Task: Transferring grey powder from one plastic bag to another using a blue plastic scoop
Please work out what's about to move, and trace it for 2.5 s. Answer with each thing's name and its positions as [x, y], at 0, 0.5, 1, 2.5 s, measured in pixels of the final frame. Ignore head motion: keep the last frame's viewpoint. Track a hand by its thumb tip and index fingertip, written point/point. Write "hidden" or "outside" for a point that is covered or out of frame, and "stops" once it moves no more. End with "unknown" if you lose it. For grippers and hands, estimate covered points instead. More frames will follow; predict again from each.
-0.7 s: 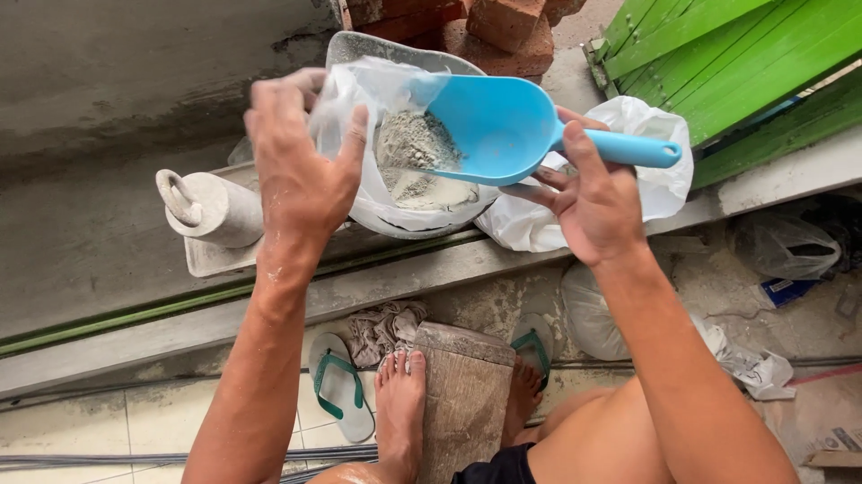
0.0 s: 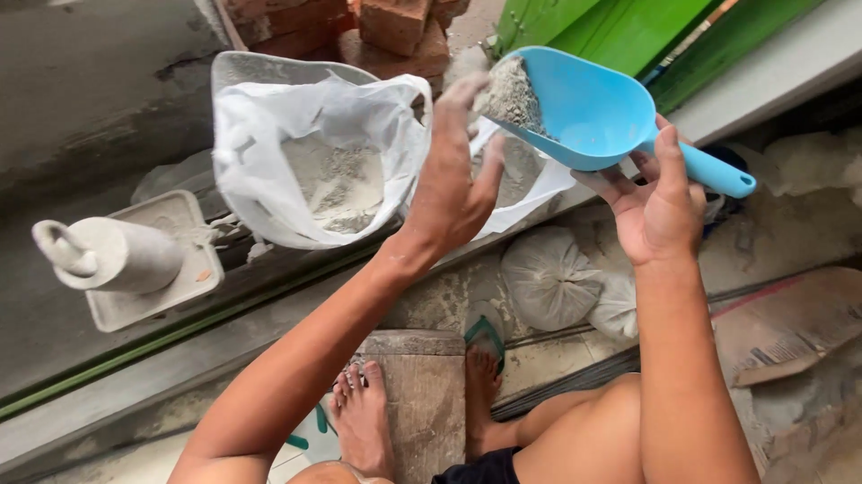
blue plastic scoop: [606, 118] [569, 153] [522, 138] [349, 155]
white plastic bag of grey powder: [323, 161] [323, 161] [323, 161] [292, 179]
left hand: [497, 142]/[486, 84] [464, 209]/[474, 179] [472, 195]/[460, 153] [204, 135]/[222, 164]
right hand: [668, 133]/[650, 118] [602, 143]/[601, 135] [525, 139]/[538, 105] [337, 183]/[335, 163]

